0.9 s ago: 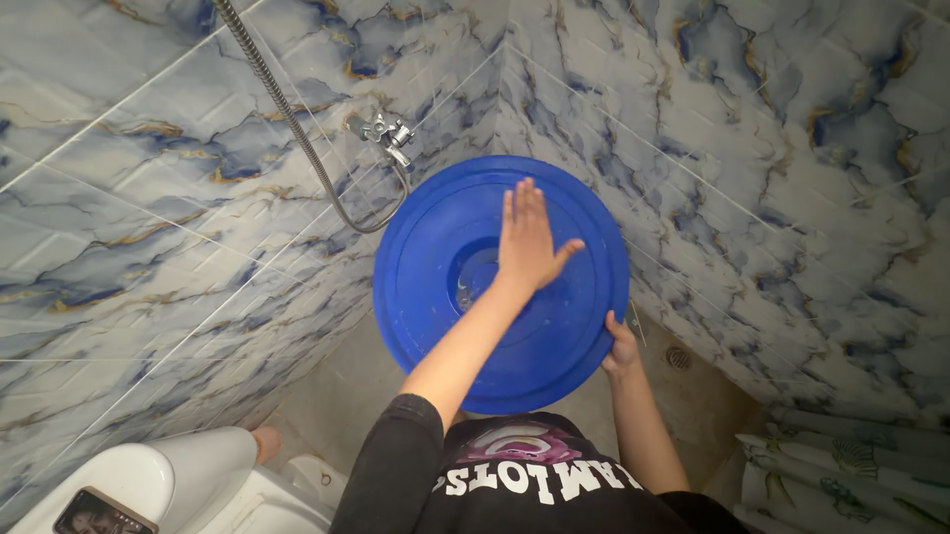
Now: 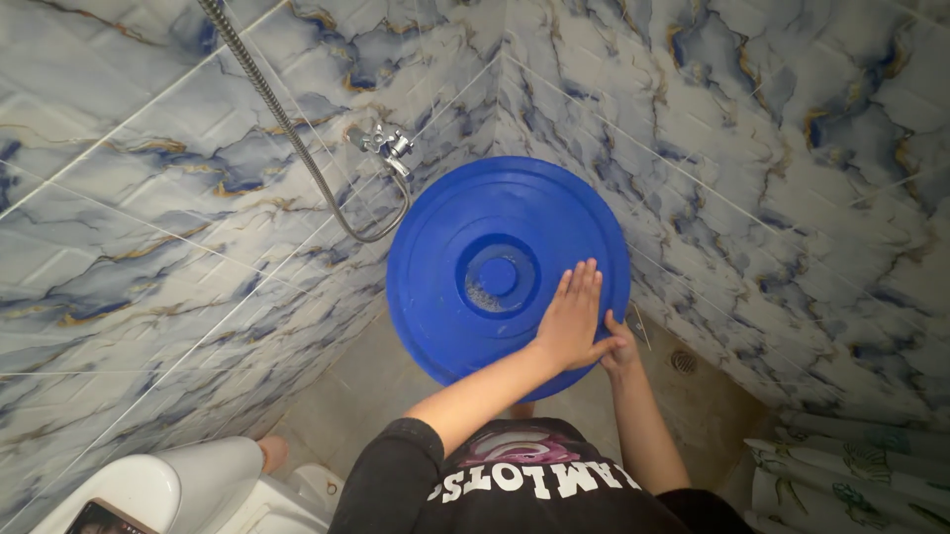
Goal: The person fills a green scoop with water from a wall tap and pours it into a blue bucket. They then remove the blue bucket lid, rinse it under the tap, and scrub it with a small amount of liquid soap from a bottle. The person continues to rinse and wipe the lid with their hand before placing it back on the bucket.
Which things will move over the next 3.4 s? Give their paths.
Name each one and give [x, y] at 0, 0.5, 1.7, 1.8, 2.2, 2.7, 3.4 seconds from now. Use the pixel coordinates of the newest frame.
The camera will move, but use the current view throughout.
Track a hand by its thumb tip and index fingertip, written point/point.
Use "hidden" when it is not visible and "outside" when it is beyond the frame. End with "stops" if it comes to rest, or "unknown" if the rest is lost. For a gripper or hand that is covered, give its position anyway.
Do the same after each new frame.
round blue bucket lid: [506, 277] [511, 281] [535, 273] [531, 277] [510, 276] [539, 296] [505, 281]
left hand: [625, 341]/[595, 271] [580, 256]/[534, 206] [403, 284]/[422, 286] [405, 286]/[427, 295] [405, 303]/[423, 302] [414, 320]/[439, 317] [390, 319]/[420, 310]
right hand: [605, 309]/[591, 295] [604, 312]/[590, 297] [647, 309]/[630, 293] [646, 303]/[631, 290] [540, 318]/[565, 278] [440, 257]/[441, 210] [542, 366]/[524, 322]

